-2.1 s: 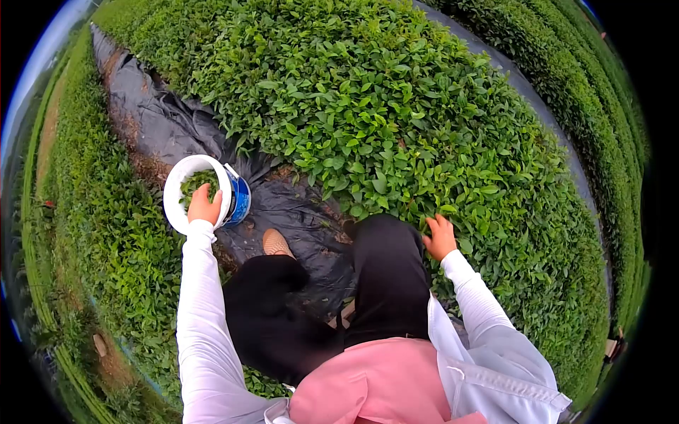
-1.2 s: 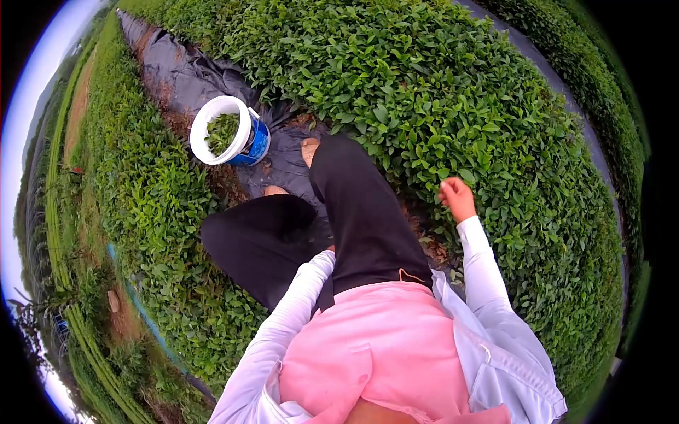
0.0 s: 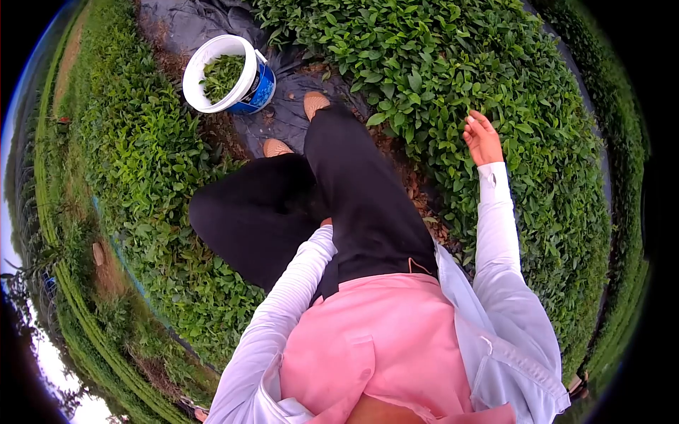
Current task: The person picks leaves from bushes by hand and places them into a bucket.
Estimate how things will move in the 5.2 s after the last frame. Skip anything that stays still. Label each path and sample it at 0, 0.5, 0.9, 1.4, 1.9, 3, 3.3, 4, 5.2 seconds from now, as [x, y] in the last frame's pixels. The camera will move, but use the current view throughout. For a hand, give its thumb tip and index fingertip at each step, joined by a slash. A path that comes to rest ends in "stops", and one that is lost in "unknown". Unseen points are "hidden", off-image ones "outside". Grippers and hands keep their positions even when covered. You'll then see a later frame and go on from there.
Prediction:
left hand: [350, 234]/[342, 222] [350, 232]/[341, 222] [351, 234]/[343, 219] [347, 233]/[340, 222] [347, 235]/[341, 226] [345, 237]/[341, 230] [343, 238]/[341, 230] [351, 218]/[349, 221] [286, 120]/[287, 128]
right hand: [469, 122]/[468, 115] [415, 142]/[408, 145] [413, 140]/[410, 147] [416, 142]/[413, 145] [421, 156]/[417, 151] [440, 188]/[434, 197] [449, 181]/[443, 174] [396, 124]/[389, 133] [340, 29]/[338, 37]

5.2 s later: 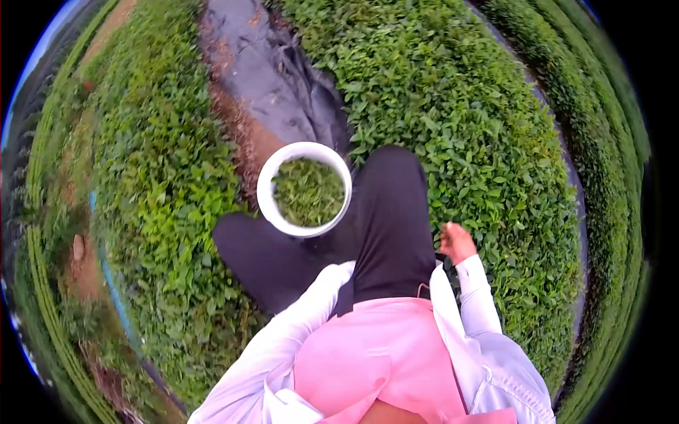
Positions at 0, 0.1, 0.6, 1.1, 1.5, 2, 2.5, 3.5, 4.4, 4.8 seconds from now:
left hand: [363, 273]/[359, 275] [363, 269]/[359, 270] [351, 265]/[352, 262] unknown
right hand: [451, 225]/[444, 228] [463, 209]/[453, 208] [303, 229]/[292, 209] unknown

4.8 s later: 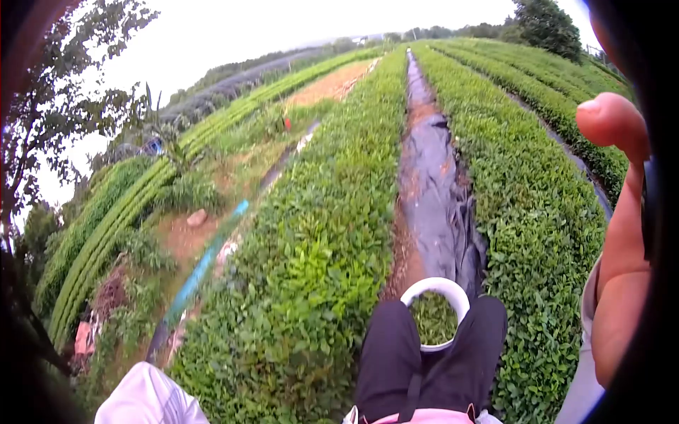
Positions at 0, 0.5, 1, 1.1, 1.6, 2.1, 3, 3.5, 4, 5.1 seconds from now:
white and blue plastic bucket: [435, 315] [435, 315] [435, 315] [435, 315] [436, 310] [436, 307] [437, 214] [432, 211] stops
right hand: [552, 155]/[548, 132] [556, 171]/[551, 149] [605, 216]/[591, 185] [632, 268]/[614, 218] [456, 325]/[448, 340] [440, 332]/[432, 333] [444, 225]/[441, 230] [396, 263]/[395, 266] [383, 253]/[384, 255] [386, 226]/[385, 225]

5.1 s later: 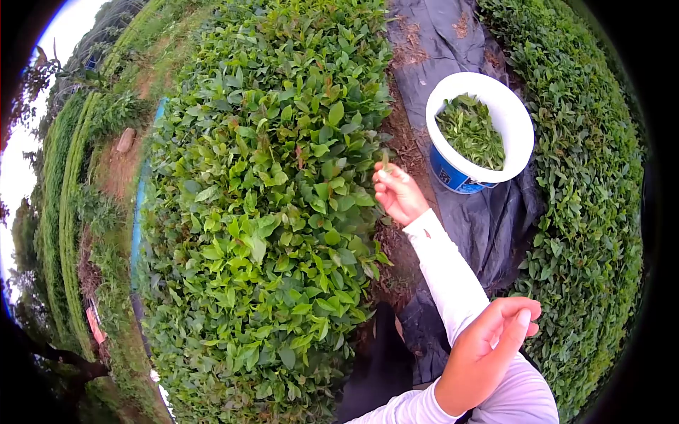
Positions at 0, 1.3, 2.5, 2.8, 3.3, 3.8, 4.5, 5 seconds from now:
handful of green tea leaves: [385, 162] [358, 146] [311, 159] [322, 149] [350, 204] [336, 193] [339, 178] [328, 188]
left hand: [525, 318]/[535, 304] [512, 334]/[527, 318] [479, 336]/[500, 320] [482, 338]/[501, 321] [501, 347]/[518, 331] [506, 352]/[522, 338] unknown
right hand: [383, 173]/[380, 168] [351, 149]/[356, 144] [316, 160]/[313, 155] [324, 154]/[328, 149] [342, 215]/[343, 217] [327, 200]/[332, 194] [338, 182]/[333, 173] [332, 192]/[326, 181]

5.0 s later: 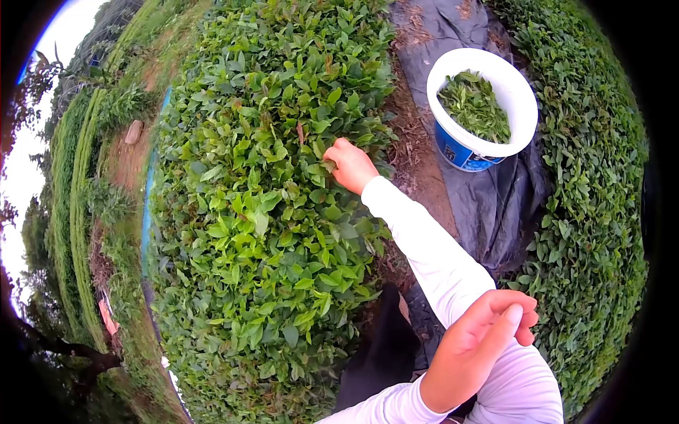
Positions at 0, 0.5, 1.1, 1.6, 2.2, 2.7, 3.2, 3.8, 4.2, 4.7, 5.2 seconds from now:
handful of green tea leaves: [330, 162] [402, 183] [397, 167] [375, 122] [400, 164] [378, 143] [394, 170] [383, 163] [434, 167] [381, 216] [380, 210]
left hand: [515, 315]/[531, 301] [502, 307]/[514, 306] [493, 278]/[501, 278] [496, 263]/[505, 264] [505, 267]/[513, 269] [497, 279]/[506, 281] [498, 285]/[507, 286] [501, 293]/[509, 294] [504, 302]/[513, 302] [497, 327]/[505, 327] [497, 322]/[504, 322]
right hand: [334, 167]/[327, 155] [390, 184]/[394, 182] [386, 170]/[384, 169] [367, 121]/[374, 116] [389, 165]/[391, 164] [369, 144]/[371, 141] [388, 171]/[389, 166] [388, 165]/[384, 156] [418, 165]/[420, 162] [378, 219]/[377, 212] [373, 212]/[374, 205]

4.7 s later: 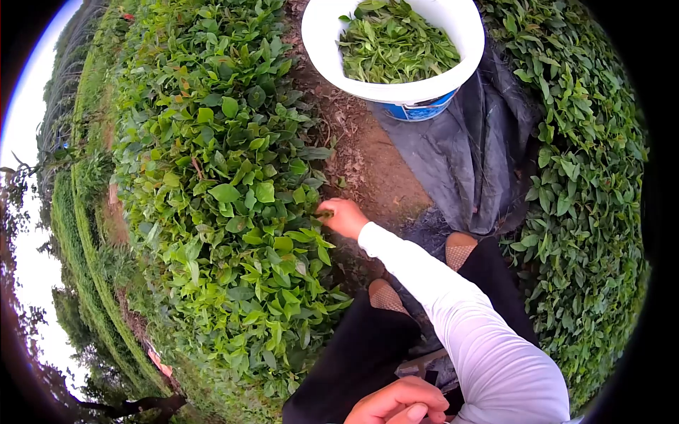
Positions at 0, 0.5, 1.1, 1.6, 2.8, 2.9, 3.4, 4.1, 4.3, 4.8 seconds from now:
handful of green tea leaves: [324, 214] [317, 210] [302, 207] [363, 229] [334, 254] [335, 256] [330, 238] [300, 254] [289, 248] [311, 216]
left hand: [416, 409]/[438, 403] [415, 403]/[436, 397] [418, 407]/[438, 401] outside/[435, 423] outside outside outside outside outside outside
right hand: [320, 218]/[318, 210] [308, 215]/[309, 205] [306, 212]/[301, 201] [349, 238]/[347, 229] [319, 264]/[322, 256] [320, 266]/[322, 256] [320, 248]/[326, 234] [291, 266]/[293, 253] [278, 261]/[281, 250] [297, 229]/[302, 221]

